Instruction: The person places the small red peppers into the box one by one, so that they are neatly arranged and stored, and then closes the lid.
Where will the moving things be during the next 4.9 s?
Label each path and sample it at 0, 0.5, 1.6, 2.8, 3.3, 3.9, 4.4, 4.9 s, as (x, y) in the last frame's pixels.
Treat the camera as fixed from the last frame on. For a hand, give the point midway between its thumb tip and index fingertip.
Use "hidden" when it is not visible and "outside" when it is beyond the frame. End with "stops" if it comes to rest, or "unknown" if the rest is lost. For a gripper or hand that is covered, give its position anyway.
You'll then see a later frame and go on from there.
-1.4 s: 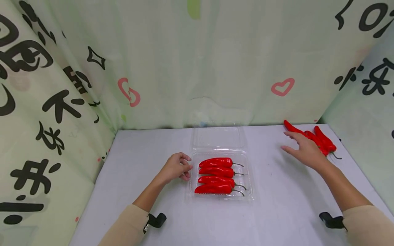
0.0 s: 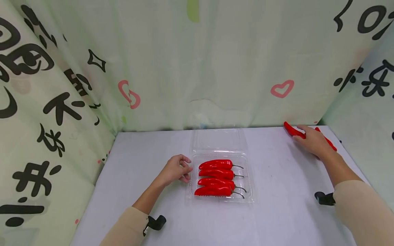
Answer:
small red pepper: (295, 133) (295, 132) (293, 135) (289, 135) (289, 134) (288, 134) (289, 135) (284, 135)
right hand: (298, 132) (300, 134) (298, 137) (297, 137) (296, 138) (295, 138) (297, 138) (292, 139)

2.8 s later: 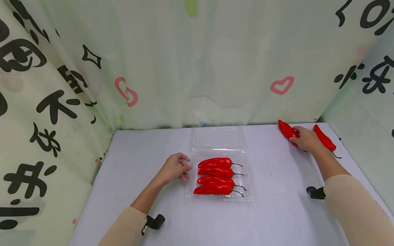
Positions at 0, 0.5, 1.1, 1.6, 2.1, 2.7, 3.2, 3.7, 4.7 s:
small red pepper: (289, 133) (288, 132) (288, 132) (288, 133) (284, 133) (273, 135) (264, 136) (248, 140) (224, 150)
right hand: (296, 135) (295, 136) (294, 135) (296, 136) (292, 136) (281, 139) (272, 140) (257, 142) (233, 151)

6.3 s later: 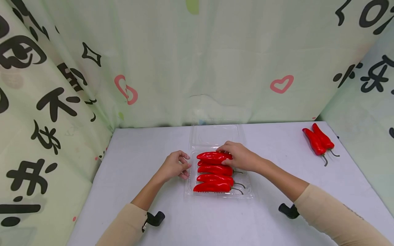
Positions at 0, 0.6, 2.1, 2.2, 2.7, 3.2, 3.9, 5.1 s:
right hand: (224, 157) (224, 158) (225, 158) (225, 158) (226, 158) (235, 153) (266, 143) (311, 139)

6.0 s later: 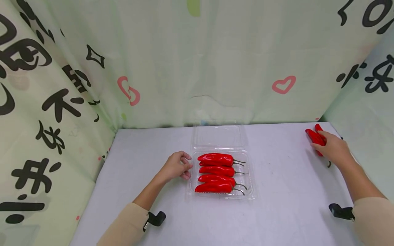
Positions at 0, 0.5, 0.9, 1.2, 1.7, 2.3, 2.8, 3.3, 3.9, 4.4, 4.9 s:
small red pepper: (316, 139) (316, 140) (315, 141) (315, 142) (314, 143) (314, 142) (314, 142) (311, 142) (302, 141) (291, 141) (279, 141)
small red pepper: (319, 129) (321, 130) (322, 133) (324, 137) stops
right hand: (320, 140) (319, 142) (318, 144) (317, 146) (317, 147) (317, 146) (320, 147) (317, 146) (308, 145) (297, 144) (286, 144)

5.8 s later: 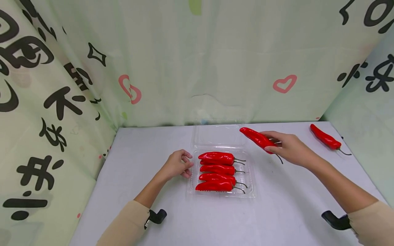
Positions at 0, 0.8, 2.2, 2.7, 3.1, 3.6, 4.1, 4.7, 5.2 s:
small red pepper: (259, 139) (239, 143) (218, 158) (218, 164) stops
right hand: (267, 142) (249, 146) (230, 160) (229, 164) (228, 168) stops

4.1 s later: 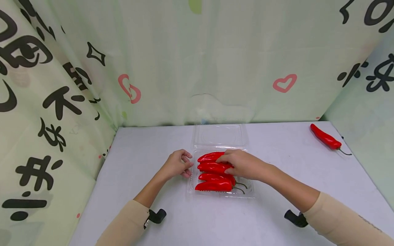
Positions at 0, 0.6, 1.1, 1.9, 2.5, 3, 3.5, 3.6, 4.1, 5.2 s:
right hand: (226, 168) (226, 167) (225, 167) (226, 167) (239, 158) (259, 148) (281, 141) (287, 139) (312, 133) (328, 133)

